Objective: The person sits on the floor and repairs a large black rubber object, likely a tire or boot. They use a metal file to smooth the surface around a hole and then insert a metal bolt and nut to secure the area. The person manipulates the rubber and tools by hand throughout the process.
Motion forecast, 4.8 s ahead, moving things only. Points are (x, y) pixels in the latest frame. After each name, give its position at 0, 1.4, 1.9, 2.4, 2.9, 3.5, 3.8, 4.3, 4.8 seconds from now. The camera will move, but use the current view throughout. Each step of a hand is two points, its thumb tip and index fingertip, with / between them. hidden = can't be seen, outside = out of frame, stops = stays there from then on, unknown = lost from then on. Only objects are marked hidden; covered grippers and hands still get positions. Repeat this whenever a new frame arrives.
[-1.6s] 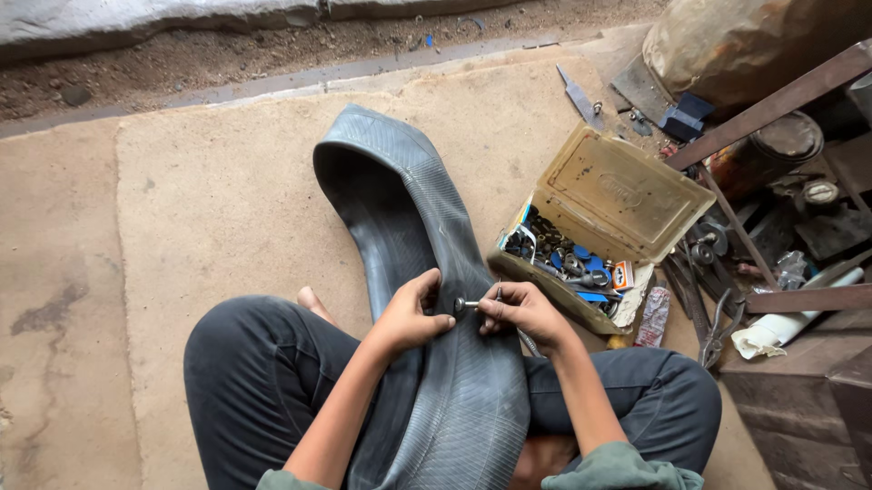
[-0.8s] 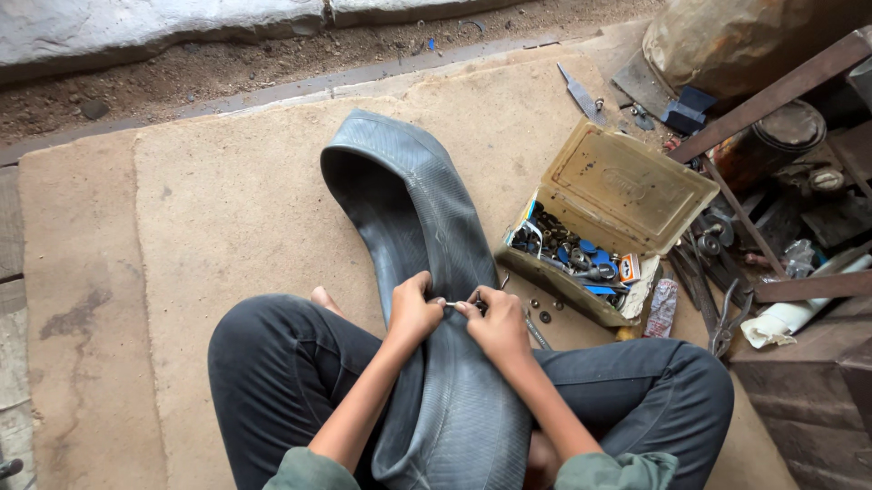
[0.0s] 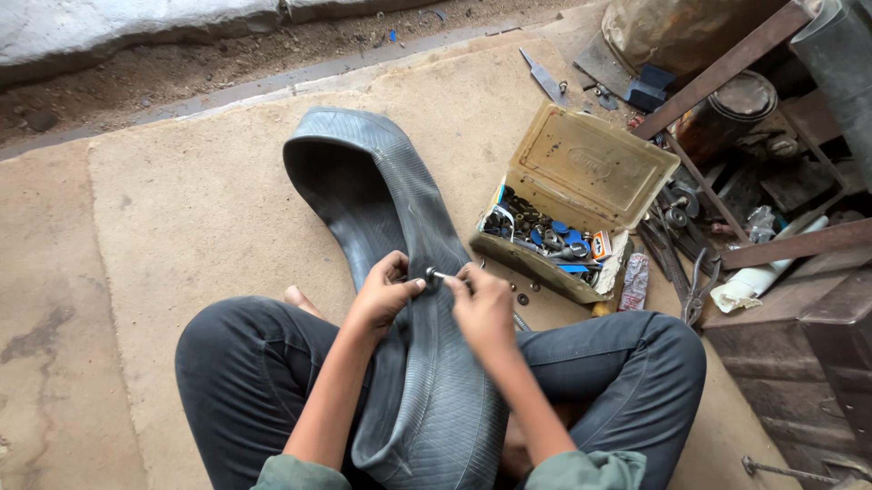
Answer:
black rubber inner tube: (422, 286) (439, 285) (440, 293) (442, 285) (428, 286) (420, 283) (435, 290) (436, 286) (441, 286)
metal valve stem bolt with cross tool: (444, 278) (465, 288) (464, 291) (456, 282) (428, 278) (430, 271) (468, 264) (454, 278) (462, 286)
left hand: (424, 282)/(420, 269) (443, 293)/(430, 286) (449, 298)/(426, 288) (447, 291)/(442, 276) (420, 285)/(406, 278) (417, 277)/(407, 274) (438, 296)/(428, 267) (436, 291)/(412, 290) (443, 292)/(430, 290)
right hand: (452, 281)/(460, 286) (474, 290)/(474, 297) (471, 291)/(475, 296) (464, 281)/(470, 282) (433, 276)/(446, 273) (433, 273)/(441, 282) (472, 274)/(469, 271) (461, 289)/(464, 282) (465, 301)/(461, 286)

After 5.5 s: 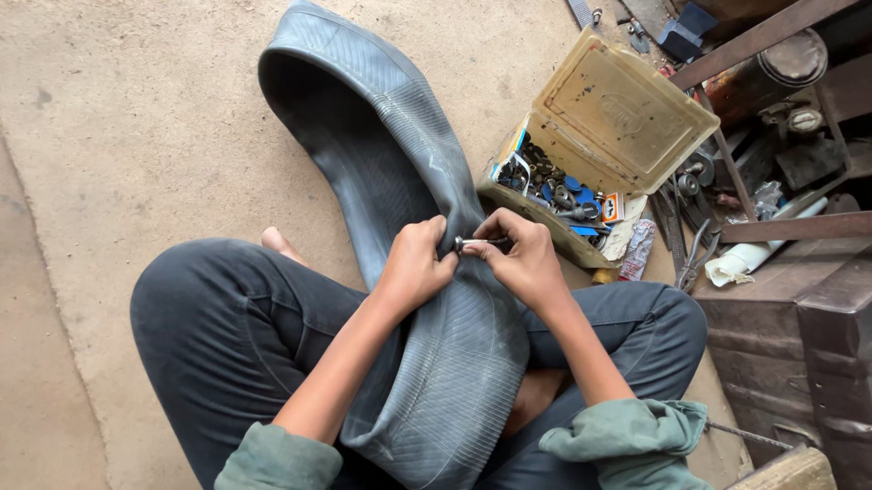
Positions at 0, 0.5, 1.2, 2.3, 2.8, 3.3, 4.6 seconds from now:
black rubber inner tube: (450, 245) (455, 242) (435, 230) (435, 230) (441, 249) (444, 246) (435, 250)
metal valve stem bolt with cross tool: (473, 244) (484, 207) (491, 239) (484, 249) (455, 253) (458, 250) (445, 241)
left hand: (452, 251)/(436, 244) (492, 273)/(485, 253) (491, 247)/(488, 222) (479, 252)/(477, 242) (439, 241)/(433, 248) (456, 263)/(424, 248) (427, 245)/(422, 229)
right hand: (470, 246)/(482, 239) (475, 204)/(489, 203) (501, 247)/(499, 235) (488, 257)/(485, 257) (465, 253)/(463, 249) (466, 253)/(470, 250) (447, 240)/(460, 242)

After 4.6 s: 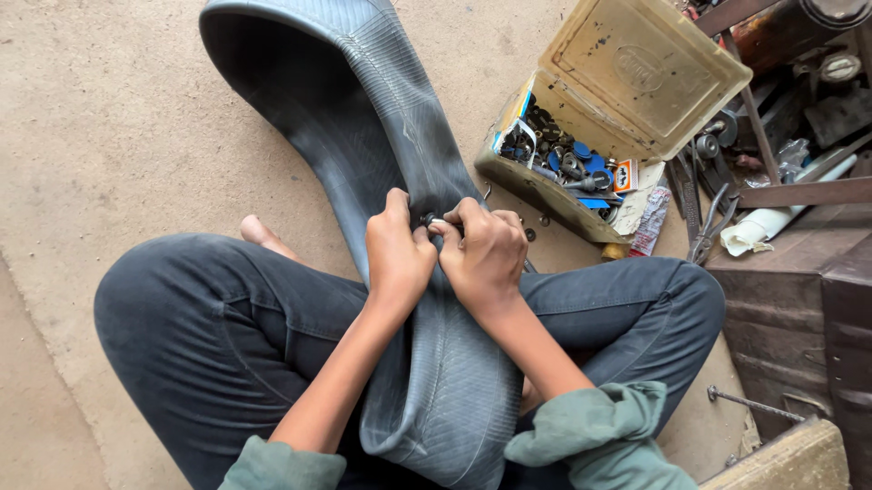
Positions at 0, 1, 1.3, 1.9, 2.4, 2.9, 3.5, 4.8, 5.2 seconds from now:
black rubber inner tube: (425, 229) (442, 233) (445, 233) (439, 225) (430, 221) (431, 222) (419, 215) (416, 198) (413, 198)
metal valve stem bolt with cross tool: (436, 222) (457, 223) (459, 228) (449, 225) (439, 218) (437, 218) (419, 208) (420, 197) (416, 206)
left hand: (416, 226)/(410, 208) (445, 237)/(432, 211) (455, 238)/(423, 225) (436, 226)/(417, 219) (427, 214)/(409, 209) (431, 227)/(410, 218) (406, 210)/(399, 200) (409, 193)/(395, 195) (404, 192)/(394, 196)
right hand: (438, 221)/(452, 222) (467, 231)/(466, 221) (473, 236)/(469, 224) (464, 228)/(469, 224) (457, 224)/(456, 221) (461, 207)/(452, 202) (430, 212)/(439, 214) (432, 203)/(438, 199) (418, 209)/(427, 215)

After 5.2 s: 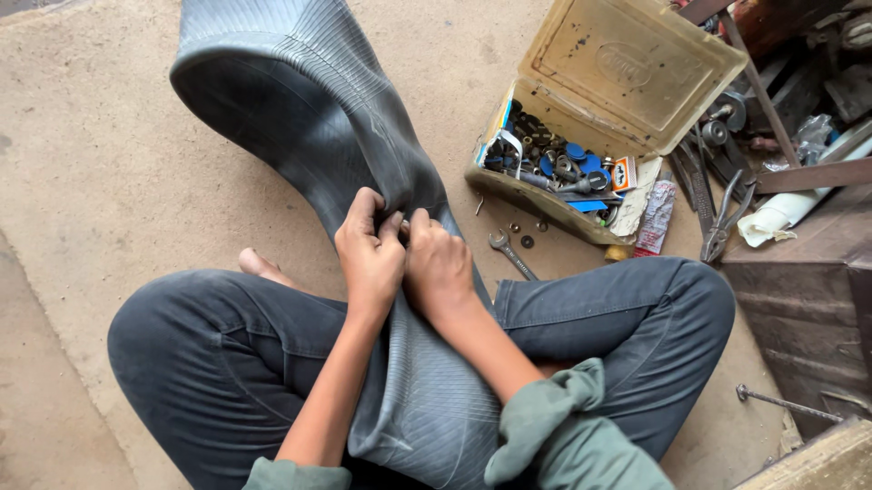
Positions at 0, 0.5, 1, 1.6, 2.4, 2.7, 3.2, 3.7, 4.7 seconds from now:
black rubber inner tube: (401, 218) (400, 221) (403, 230) (411, 223) (405, 223) (404, 223) (397, 226) (421, 221) (416, 206)
metal valve stem bolt with cross tool: (406, 225) (405, 211) (409, 216) (423, 211) (411, 220) (409, 226) (465, 230) (516, 234) (609, 238)
metal pliers: (725, 219) (725, 219) (725, 219) (725, 219) (725, 219) (725, 219) (725, 219) (725, 219) (780, 197)
left hand: (390, 213)/(380, 219) (384, 198)/(381, 200) (382, 198)/(394, 201) (430, 233)/(412, 219) (407, 225)/(384, 231) (397, 222)/(380, 230) (391, 210)/(378, 216) (414, 205)/(393, 208) (399, 211)/(394, 206)
right hand: (408, 228)/(418, 232) (408, 219)/(416, 231) (420, 224)/(434, 232) (442, 215)/(438, 208) (432, 230)/(437, 223) (417, 231)/(431, 236) (409, 219)/(417, 236) (528, 240)/(531, 237) (701, 209)/(718, 198)

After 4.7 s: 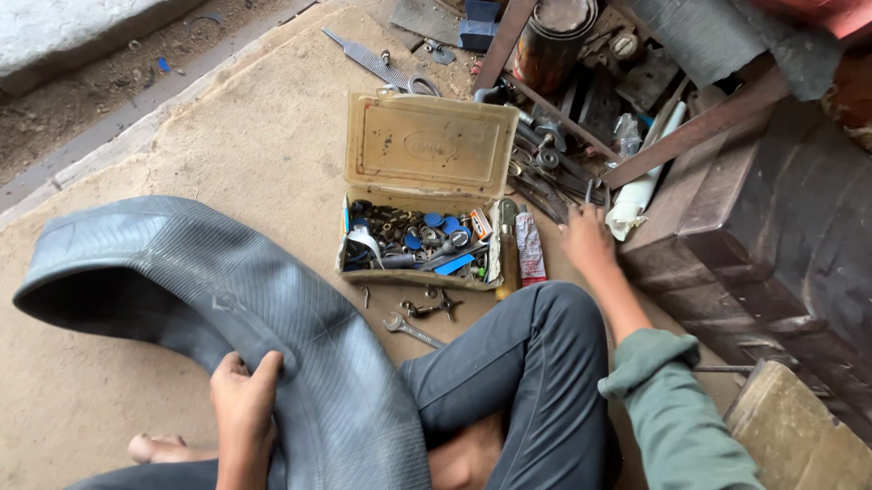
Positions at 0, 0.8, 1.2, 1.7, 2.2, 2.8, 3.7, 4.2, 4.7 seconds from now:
black rubber inner tube: (293, 340) (294, 347) (297, 342) (304, 351) (283, 388) (260, 318) (295, 365) (306, 369) (343, 383)
long metal rasp file: (552, 201) (552, 225) (571, 211) (490, 318) (360, 392) (560, 290) (489, 342) (452, 279) (384, 331)
metal pliers: (595, 199) (566, 203) stops
left hand: (275, 354)/(272, 350) (281, 352)/(276, 348) (291, 353)/(281, 341) (310, 369)/(304, 342) (314, 421)/(309, 383) outside (285, 408)/(299, 348) (313, 403)/(316, 367) (350, 424)/(353, 396)
right hand: (564, 222)/(573, 207) (544, 248)/(567, 235) (594, 246)/(600, 261) (553, 404)/(526, 384) (428, 469)/(410, 412) (523, 348)/(524, 313) (424, 343)/(408, 305) (429, 360)/(412, 329) (445, 383)/(430, 354)

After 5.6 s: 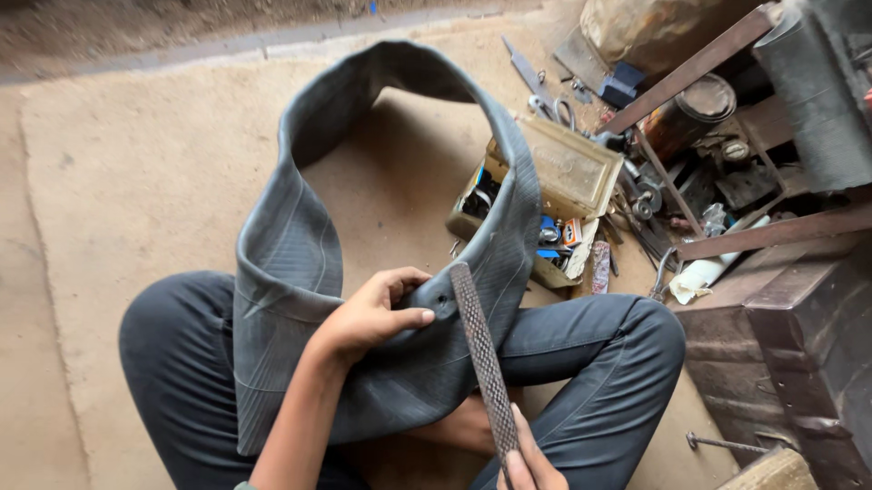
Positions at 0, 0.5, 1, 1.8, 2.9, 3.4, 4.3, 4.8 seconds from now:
long metal rasp file: (485, 361) (466, 304) (474, 355) (454, 282) (470, 337) (490, 365) (443, 271) (462, 341)
left hand: (432, 319)/(442, 291) (431, 295)/(445, 293) (426, 289)/(433, 283) (423, 287)/(432, 283) (421, 286)/(427, 280) (413, 281)/(422, 278) (416, 290)/(426, 290) (421, 295)/(431, 295)
right hand: (517, 458)/(516, 415) (489, 398)/(493, 355) (503, 411)/(503, 367) (475, 372)/(483, 329) (498, 379)/(498, 339) (518, 415)/(519, 376) (473, 361)/(473, 321) (465, 350)/(465, 312)

